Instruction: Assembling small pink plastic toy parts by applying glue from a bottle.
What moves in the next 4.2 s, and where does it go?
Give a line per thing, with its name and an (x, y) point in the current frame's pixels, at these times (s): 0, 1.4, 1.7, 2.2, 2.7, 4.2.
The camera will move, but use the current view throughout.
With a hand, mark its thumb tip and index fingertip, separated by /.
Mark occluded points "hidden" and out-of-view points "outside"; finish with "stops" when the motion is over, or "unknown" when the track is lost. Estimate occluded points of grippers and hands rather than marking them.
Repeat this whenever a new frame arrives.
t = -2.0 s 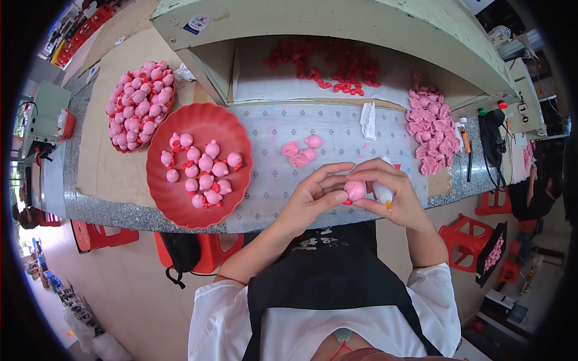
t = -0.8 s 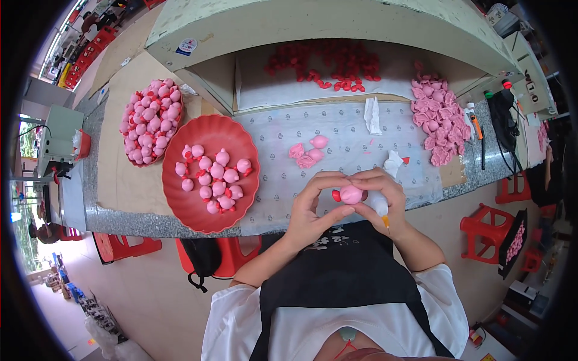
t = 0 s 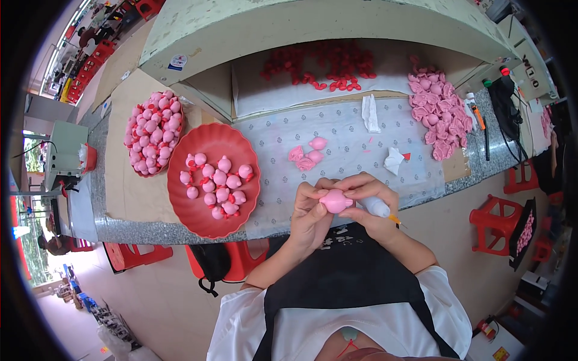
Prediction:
translucent glue bottle with yellow tip: (377, 208) (397, 170) (382, 180) (367, 187) (392, 179) (396, 198)
round pink toy with red feet: (335, 201) (335, 186) (338, 188) (335, 191) (338, 194) (360, 211)
small crumpled white tissue: (394, 160) (388, 164) (350, 178) (345, 186) (367, 176) (377, 199)
left hand: (320, 208)/(321, 197) (323, 186)/(341, 179) (327, 187)/(346, 178) (331, 188)/(347, 178) (330, 190)/(348, 188) (353, 198)/(372, 202)
right hand: (341, 216)/(348, 197) (392, 167)/(392, 157) (357, 185)/(355, 168) (346, 190)/(345, 181) (366, 183)/(362, 172) (363, 207)/(362, 200)

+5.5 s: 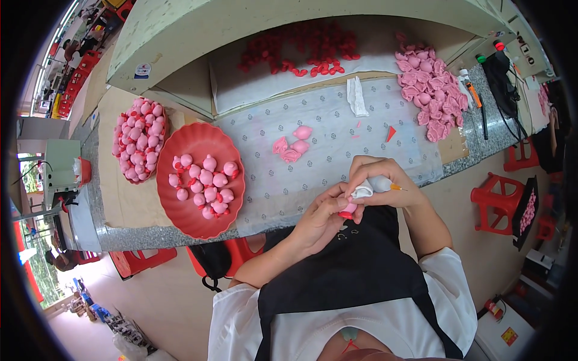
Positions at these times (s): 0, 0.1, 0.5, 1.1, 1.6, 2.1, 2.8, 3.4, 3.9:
translucent glue bottle with yellow tip: (381, 184) (380, 187) (379, 184) (383, 184) (387, 190) (370, 197) (386, 185) (376, 191) (369, 190)
round pink toy with red feet: (349, 206) (347, 205) (349, 206) (349, 204) (336, 195) (331, 191) (331, 191) (327, 186) (323, 193)
small crumpled white tissue: (362, 190) (362, 191) (362, 191) (365, 187) (368, 184) (347, 192) (360, 185) (349, 186) (346, 193)
left hand: (347, 200)/(359, 194) (347, 199)/(358, 194) (347, 199)/(355, 196) (345, 198)/(356, 193) (325, 187)/(340, 179) (328, 193)/(336, 174) (341, 207)/(325, 181) (330, 201)/(332, 168) (333, 206)/(329, 171)
right hand: (358, 205)/(353, 197) (357, 206)/(352, 196) (356, 202)/(351, 195) (359, 204)/(353, 191) (359, 195)/(370, 174) (344, 203)/(341, 183) (354, 192)/(359, 179) (346, 193)/(350, 180) (342, 194)/(346, 188)

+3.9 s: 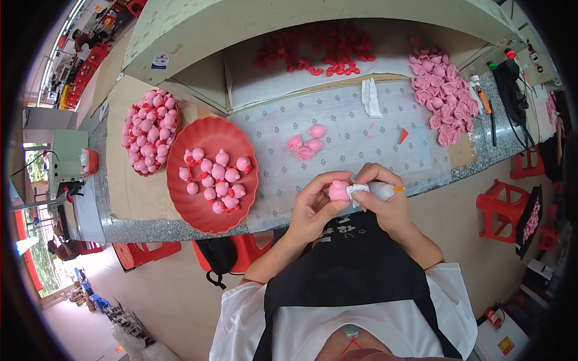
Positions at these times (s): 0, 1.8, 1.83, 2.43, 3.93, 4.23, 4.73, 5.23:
translucent glue bottle with yellow tip: (382, 190) (374, 199) (376, 198) (381, 203) (416, 174) (414, 168) (388, 74) (395, 97)
round pink toy with red feet: (339, 190) (344, 182) (344, 182) (353, 184) (222, 138) stops
small crumpled white tissue: (358, 192) (354, 182) (355, 182) (378, 133) stops
pink toy half shell: (317, 131) (317, 131) (317, 131) (317, 131) (317, 131) (318, 132) (304, 127) (312, 148)
left hand: (346, 204)/(344, 170) (346, 184)/(344, 167) (347, 184)/(343, 167) (354, 195)/(347, 174) (306, 131)/(301, 111) (323, 142)/(318, 122) (309, 135)/(305, 123) (311, 144)/(308, 130)
right hand: (356, 193)/(360, 187) (356, 190)/(357, 178) (357, 190)/(358, 178) (352, 194)/(356, 175) (400, 179)/(399, 155) (401, 172)/(403, 144) (382, 75)/(384, 65) (379, 97)/(374, 84)

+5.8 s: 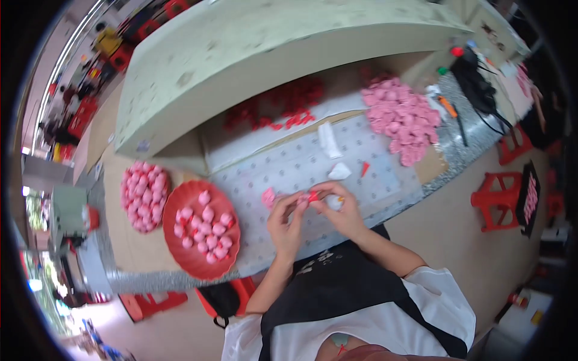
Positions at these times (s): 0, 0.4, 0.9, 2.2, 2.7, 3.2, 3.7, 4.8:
translucent glue bottle with yellow tip: (333, 201) (334, 206) (347, 210) (435, 94) (437, 101) (442, 103) (437, 93) (321, 202)
pink toy half shell: (303, 200) (305, 202) (316, 204) (280, 207) (285, 156) (286, 168) (286, 180) (292, 205)
small red toy feet piece: (313, 196) (316, 200) (330, 204) (289, 210) (292, 161) (293, 170) (295, 180) (302, 202)
left hand: (303, 204)/(301, 195) (300, 208)/(300, 200) (315, 210)/(314, 201) (282, 208)/(280, 202) (286, 154)/(281, 140) (301, 84)/(296, 78) (288, 179)/(290, 172) (294, 210)/(288, 199)
right hand: (314, 205)/(314, 191) (315, 208)/(313, 194) (330, 213)/(328, 201) (422, 87)/(423, 87) (426, 92)/(430, 91) (433, 97)/(435, 95) (426, 87)/(426, 89) (301, 214)/(297, 199)

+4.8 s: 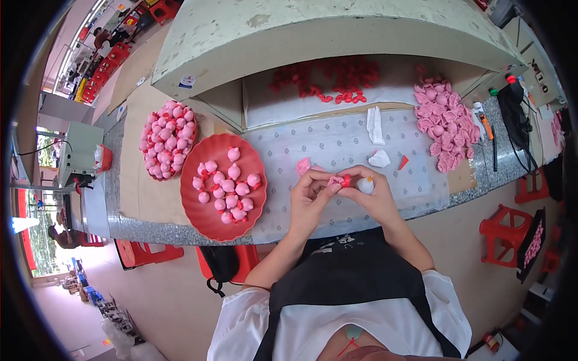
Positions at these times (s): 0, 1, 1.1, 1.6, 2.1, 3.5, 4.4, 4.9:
translucent glue bottle with yellow tip: (365, 185) (485, 114) (487, 117) (464, 143) (368, 201) (373, 202) (397, 221) (437, 139)
pink toy half shell: (335, 181) (320, 184) (322, 181) (325, 181) (340, 196) (329, 199) (344, 197) (326, 184)
small red toy feet piece: (346, 180) (329, 189) (332, 187) (335, 186) (351, 195) (339, 208) (341, 210) (325, 195)
left hand: (336, 187)/(333, 174) (321, 186)/(318, 182) (322, 183)/(318, 178) (327, 184)/(324, 179) (342, 202)/(340, 198) (335, 221)/(329, 192) (323, 199)/(347, 181) (308, 189)/(323, 171)
right hand: (342, 192)/(341, 176) (475, 106)/(475, 107) (477, 107)/(476, 108) (450, 133)/(452, 127) (345, 206)/(346, 192) (359, 209)/(365, 183) (376, 238)/(406, 206) (448, 149)/(434, 130)

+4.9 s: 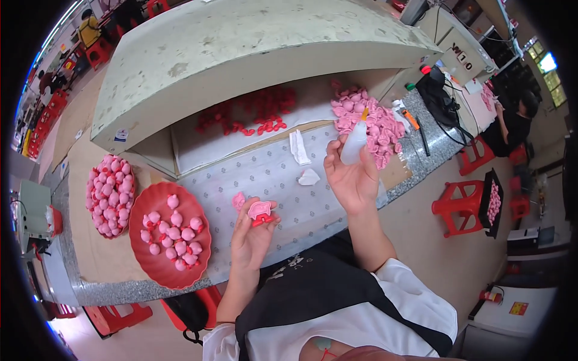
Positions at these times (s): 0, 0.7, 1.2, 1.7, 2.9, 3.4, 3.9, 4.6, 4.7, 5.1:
translucent glue bottle with yellow tip: (354, 143) (334, 237) (321, 238) (320, 240) (321, 246) (324, 241) (324, 238) (326, 238) (328, 237) (331, 235)
pink toy half shell: (260, 209) (280, 223) (281, 220) (280, 221) (283, 223) stops
small red toy feet piece: (262, 220) (281, 235) (279, 233) (279, 233) (283, 236) (284, 235) stops
left hand: (245, 217)/(255, 198) (262, 229)/(280, 209) (264, 229)/(282, 208) (263, 228)/(280, 207) (268, 231)/(284, 211) (269, 231)/(285, 210) (270, 230)/(288, 208) (275, 231)/(289, 207) (275, 231)/(288, 206) (270, 230)/(285, 206)
right hand: (366, 148)/(349, 135) (316, 261)/(335, 227) (304, 259)/(319, 229) (302, 256)/(315, 231) (304, 265)/(318, 237) (305, 259)/(319, 233) (303, 254)/(320, 228) (305, 254)/(321, 230) (307, 250)/(324, 227) (310, 250)/(329, 224)

